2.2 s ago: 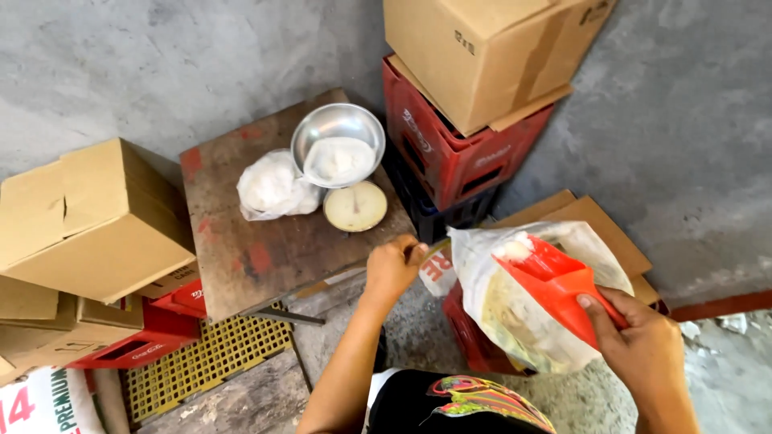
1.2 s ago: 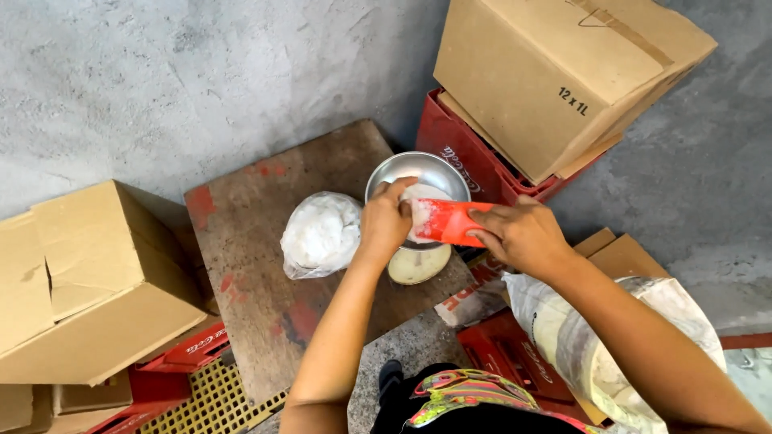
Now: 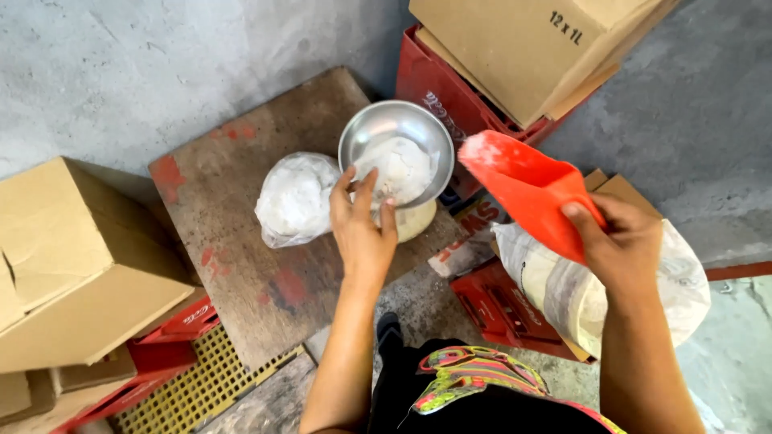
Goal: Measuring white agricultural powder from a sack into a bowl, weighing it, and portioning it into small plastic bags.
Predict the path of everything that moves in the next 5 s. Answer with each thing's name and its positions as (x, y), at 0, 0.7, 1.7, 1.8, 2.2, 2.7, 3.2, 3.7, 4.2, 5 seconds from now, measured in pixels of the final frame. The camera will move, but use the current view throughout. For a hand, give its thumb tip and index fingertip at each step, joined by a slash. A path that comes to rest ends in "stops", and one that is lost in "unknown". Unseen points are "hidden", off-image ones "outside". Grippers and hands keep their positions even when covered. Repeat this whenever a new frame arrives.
red plastic scoop: (533, 190) (735, 338) (672, 310) (658, 307) (652, 330) (661, 309) (662, 330) (660, 315) (652, 343) (640, 319)
left hand: (386, 200)/(372, 170) (617, 327)/(607, 290) (595, 334)/(587, 301) stops
right hand: (566, 207)/(574, 196) outside (689, 326)/(693, 321) (678, 323)/(682, 316) (668, 340)/(673, 340) (682, 328)/(684, 324) (679, 343)/(684, 345) (677, 331)/(681, 329) (669, 350)/(677, 358) (660, 337)/(664, 327)

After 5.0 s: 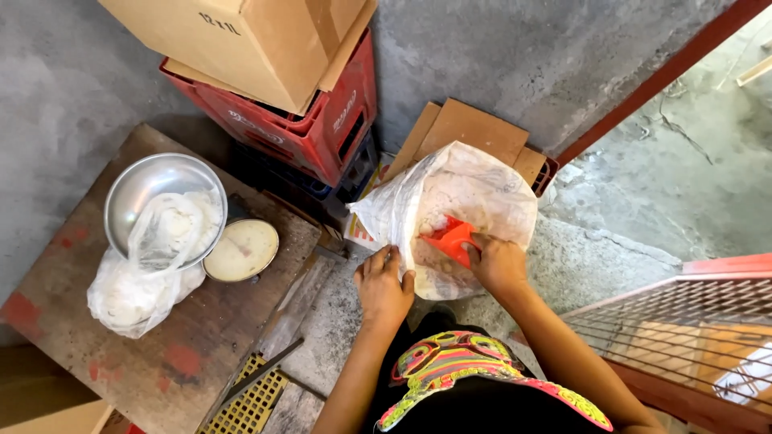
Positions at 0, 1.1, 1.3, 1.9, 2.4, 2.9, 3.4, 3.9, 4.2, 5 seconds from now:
red plastic scoop: (451, 240) (419, 248) (331, 243) (138, 226) (73, 234) (160, 217) (335, 204) (475, 227) (452, 235) (437, 250)
open clear plastic bag of powder: (171, 229) (171, 229) (171, 229) (173, 215) (165, 217) (143, 228) (165, 228) stops
left hand: (411, 275)/(395, 250) (293, 269)/(269, 251) (154, 282)/(119, 270) (125, 230)/(116, 203) (87, 225)/(66, 200) (54, 266)/(28, 249) (269, 297)/(258, 277) (378, 255)/(364, 233) (402, 271)/(389, 243) (404, 275)/(381, 240)
right hand: (469, 248)/(474, 237) (454, 251)/(457, 229) (368, 244)/(365, 219) (163, 221)/(160, 198) (103, 244)/(78, 226) (182, 219)/(184, 201) (362, 211)/(369, 202) (509, 230)/(511, 223) (472, 237)/(478, 228) (453, 247)/(457, 242)

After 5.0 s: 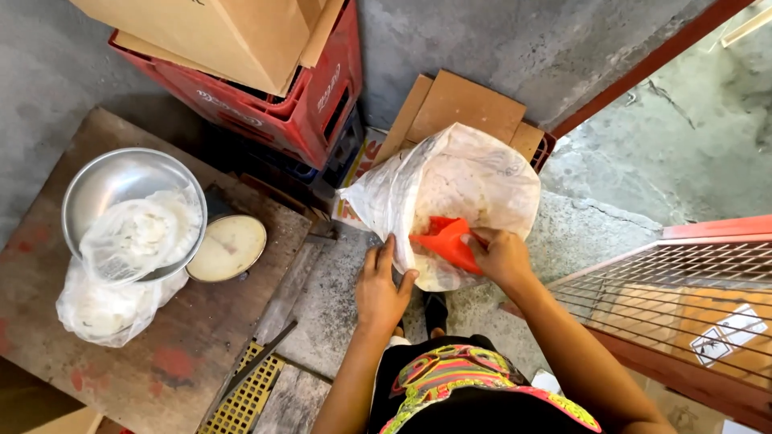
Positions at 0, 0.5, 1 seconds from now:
red plastic scoop: (448, 242) (464, 221) (468, 231)
right hand: (466, 240)/(469, 233) (476, 227)/(483, 218) (487, 238)/(494, 234)

